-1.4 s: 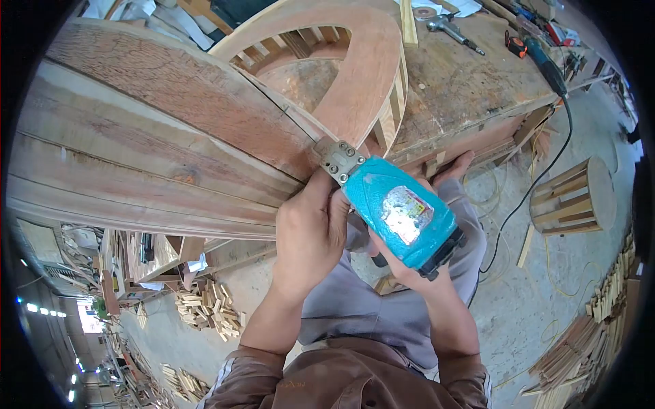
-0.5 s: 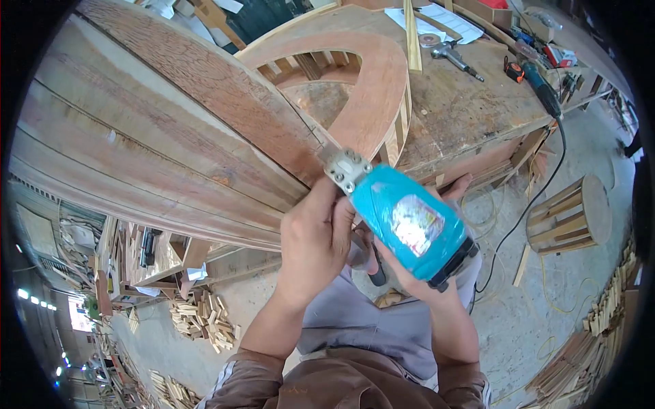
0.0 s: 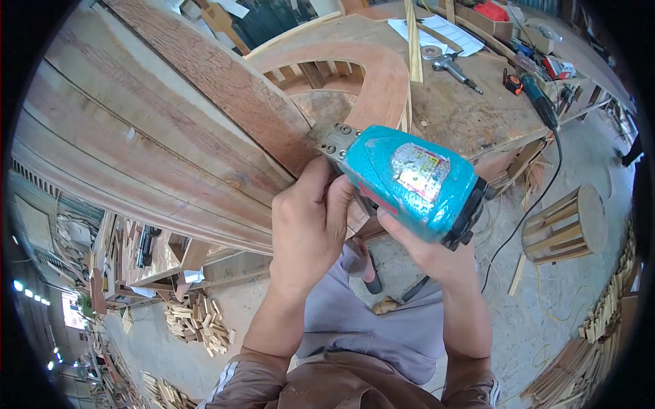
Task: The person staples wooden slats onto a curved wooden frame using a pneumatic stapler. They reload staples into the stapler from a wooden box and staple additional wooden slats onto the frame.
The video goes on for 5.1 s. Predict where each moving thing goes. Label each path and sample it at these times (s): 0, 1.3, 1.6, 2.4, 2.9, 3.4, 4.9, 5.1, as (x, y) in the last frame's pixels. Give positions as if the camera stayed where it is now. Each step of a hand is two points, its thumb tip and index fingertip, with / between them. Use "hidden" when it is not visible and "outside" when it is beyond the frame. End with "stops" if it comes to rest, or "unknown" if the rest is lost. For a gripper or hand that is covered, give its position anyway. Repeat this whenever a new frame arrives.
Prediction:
teal pneumatic stapler: (409, 184) (379, 269) (378, 267) (378, 266) (380, 268) (376, 262) (377, 257) (377, 252)
left hand: (336, 174)/(341, 166) (357, 254)/(360, 247) (355, 250)/(356, 246) (352, 247)/(351, 244) (353, 249)/(353, 243) (347, 242)/(343, 238) (333, 232)/(327, 232) (330, 229)/(323, 229)
right hand: (376, 221)/(383, 191) (371, 273)/(378, 253) (369, 272)/(376, 251) (363, 274)/(374, 247) (363, 276)/(374, 248) (359, 273)/(371, 246) (352, 279)/(364, 239) (351, 270)/(363, 235)

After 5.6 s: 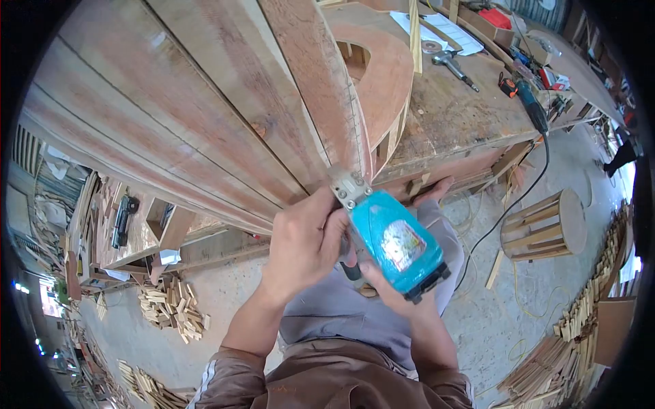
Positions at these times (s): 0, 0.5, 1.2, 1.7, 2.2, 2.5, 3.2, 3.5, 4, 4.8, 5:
teal pneumatic stapler: (394, 241) (384, 210) (397, 200) (401, 185) (407, 157) (410, 165) (423, 113) (438, 81) (431, 20) hidden hidden
left hand: (345, 208)/(340, 210) (333, 183)/(319, 187) (335, 173)/(318, 180) (329, 163)/(311, 172) (322, 137)/(302, 143) (319, 137)/(299, 144) (305, 99)/(276, 109) (298, 72)/(264, 89) (272, 26)/(242, 52) outside unknown
right hand: (358, 267)/(383, 222) (347, 246)/(367, 202) (361, 238)/(385, 191) (360, 238)/(378, 196) (367, 215)/(369, 198) (360, 219)/(368, 198) (355, 191)/(368, 153) (359, 168)/(367, 109) (346, 118)/(363, 49) outside unknown

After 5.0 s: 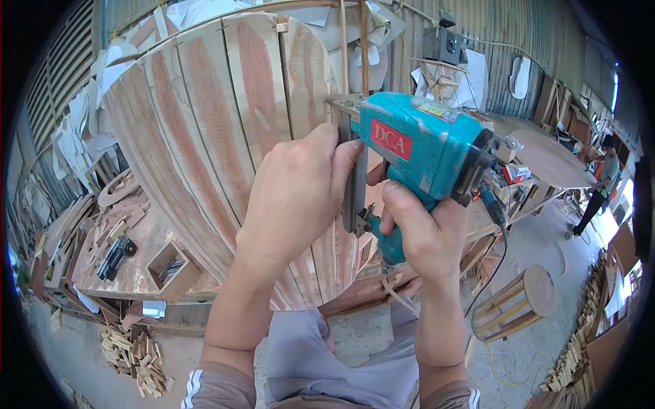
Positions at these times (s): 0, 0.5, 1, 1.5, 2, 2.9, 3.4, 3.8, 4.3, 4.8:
teal pneumatic stapler: (409, 155) (421, 115) (423, 105) (419, 59) (399, 58) (412, 101) (395, 66) (374, 52) (375, 56) (444, 97)
curved slatted wooden frame: (246, 162) (246, 162) (246, 162) (246, 162) (253, 175) stops
left hand: (352, 142)/(331, 155) (360, 119)/(337, 134) (361, 114)/(337, 131) (325, 92)/(311, 68) (285, 11)/(262, 23) (293, 12)/(266, 25) outside/(260, 10) (261, 2)/(262, 3) outside (292, 31)/(271, 39)
right hand: (388, 182)/(383, 162) (408, 152)/(396, 129) (414, 134)/(395, 120) (407, 106)/(397, 83) (388, 98)/(378, 71) (403, 142)/(395, 108) (390, 108)/(381, 68) (371, 95)/(377, 90) (363, 105)/(369, 88) (430, 127)/(423, 101)

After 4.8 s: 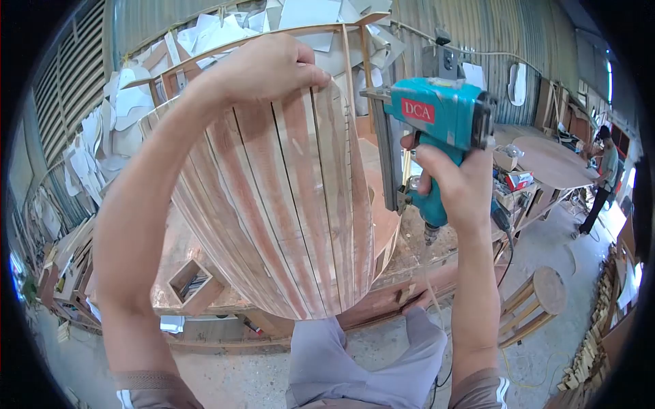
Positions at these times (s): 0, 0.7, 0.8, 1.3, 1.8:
teal pneumatic stapler: (432, 125) (375, 117) (374, 117) (394, 138) (367, 137)
right hand: (423, 148)/(418, 129) (361, 147)/(357, 118) (359, 148)/(355, 122) (376, 167)/(371, 148) (345, 167)/(347, 141)

